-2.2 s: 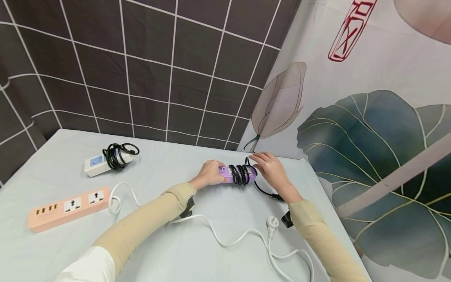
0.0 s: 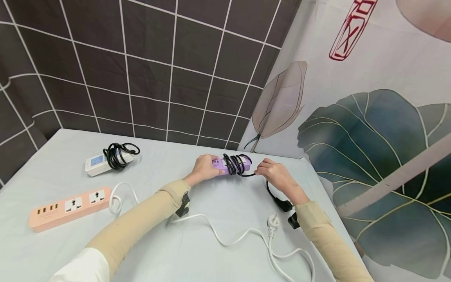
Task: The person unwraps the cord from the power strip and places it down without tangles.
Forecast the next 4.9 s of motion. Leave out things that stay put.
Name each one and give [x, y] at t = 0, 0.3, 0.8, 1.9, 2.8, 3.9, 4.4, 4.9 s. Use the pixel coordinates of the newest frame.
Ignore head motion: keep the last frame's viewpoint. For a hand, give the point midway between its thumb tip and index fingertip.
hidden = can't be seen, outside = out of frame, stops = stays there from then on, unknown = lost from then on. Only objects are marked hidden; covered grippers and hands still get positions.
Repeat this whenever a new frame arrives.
purple power strip with black cord: [230, 164] [231, 164] [231, 169] [226, 170] [221, 163] [223, 160] stops
left hand: [224, 166] [225, 166] [225, 168] [219, 169] [214, 164] [217, 161] stops
right hand: [260, 173] [262, 171] [264, 166] [272, 164] [278, 174] [281, 184] [284, 180] [281, 175]

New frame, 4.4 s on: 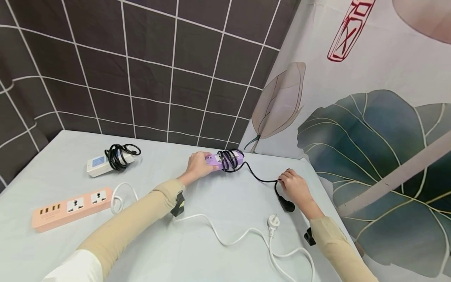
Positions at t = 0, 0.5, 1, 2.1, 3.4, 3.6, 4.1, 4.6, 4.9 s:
purple power strip with black cord: [225, 161] [226, 161] [226, 161] [229, 162] [231, 169] [231, 170] [231, 172] [228, 170] [226, 168]
left hand: [218, 162] [219, 162] [219, 162] [224, 162] [224, 168] [225, 169] [224, 171] [221, 170] [219, 168]
right hand: [284, 180] [281, 176] [258, 169] [251, 176] [258, 168] [258, 166] [259, 162] [263, 161] [264, 162]

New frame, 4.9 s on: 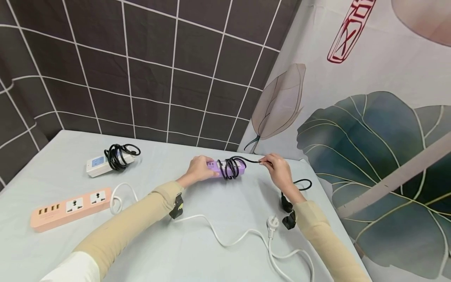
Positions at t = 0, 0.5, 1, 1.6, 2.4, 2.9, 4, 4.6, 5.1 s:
right hand: [264, 163] [268, 169] [269, 178] [268, 185] [273, 177] [271, 175] [251, 169] stops

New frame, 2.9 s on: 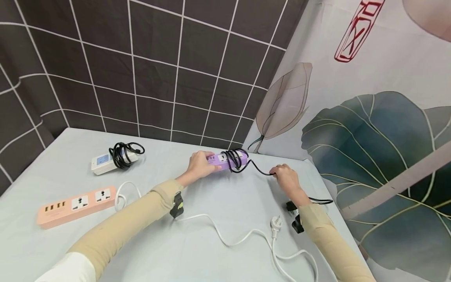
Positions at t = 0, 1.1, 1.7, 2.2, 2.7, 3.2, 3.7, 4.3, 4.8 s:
purple power strip with black cord: [228, 161] [230, 164] [230, 165] [230, 167] [230, 169] [230, 172] [227, 170] [224, 166] [221, 162]
left hand: [220, 161] [223, 164] [223, 165] [222, 167] [223, 168] [223, 171] [219, 170] [217, 167] [214, 163]
right hand: [275, 175] [255, 168] [254, 169] [256, 170] [258, 166] [262, 163] [265, 163] [270, 173] [271, 182]

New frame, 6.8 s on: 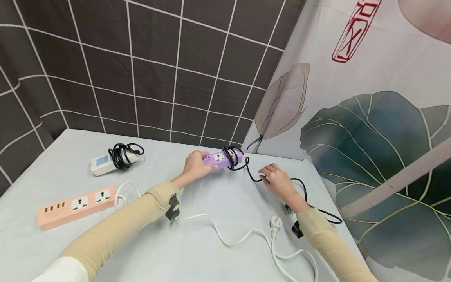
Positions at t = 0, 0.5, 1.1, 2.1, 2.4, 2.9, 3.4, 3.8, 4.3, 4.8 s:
purple power strip with black cord: [223, 159] [225, 161] [226, 162] [227, 168] [226, 172] [222, 172] [219, 169] [217, 164] [216, 160] [215, 159]
left hand: [215, 161] [218, 162] [219, 163] [219, 168] [219, 171] [216, 171] [212, 169] [210, 164] [210, 162] [210, 160]
right hand: [263, 175] [252, 168] [251, 171] [257, 167] [258, 166] [261, 163] [263, 170] [263, 180] [262, 190] [261, 189]

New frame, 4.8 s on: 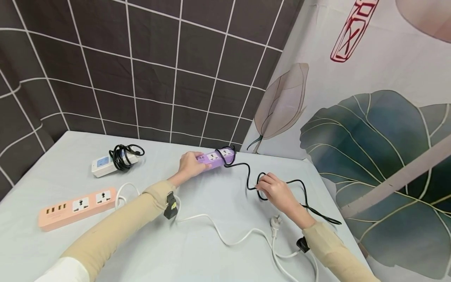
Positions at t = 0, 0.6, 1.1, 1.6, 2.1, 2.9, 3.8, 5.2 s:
purple power strip with black cord: [215, 159] [217, 159] [221, 162] [223, 165] [225, 169] [222, 164] [223, 166] [213, 160]
left hand: [210, 160] [211, 161] [214, 163] [217, 166] [219, 169] [215, 165] [215, 166] [206, 161]
right hand: [261, 189] [264, 181] [273, 178] [263, 168] [252, 161] [256, 165] [259, 165] [267, 168]

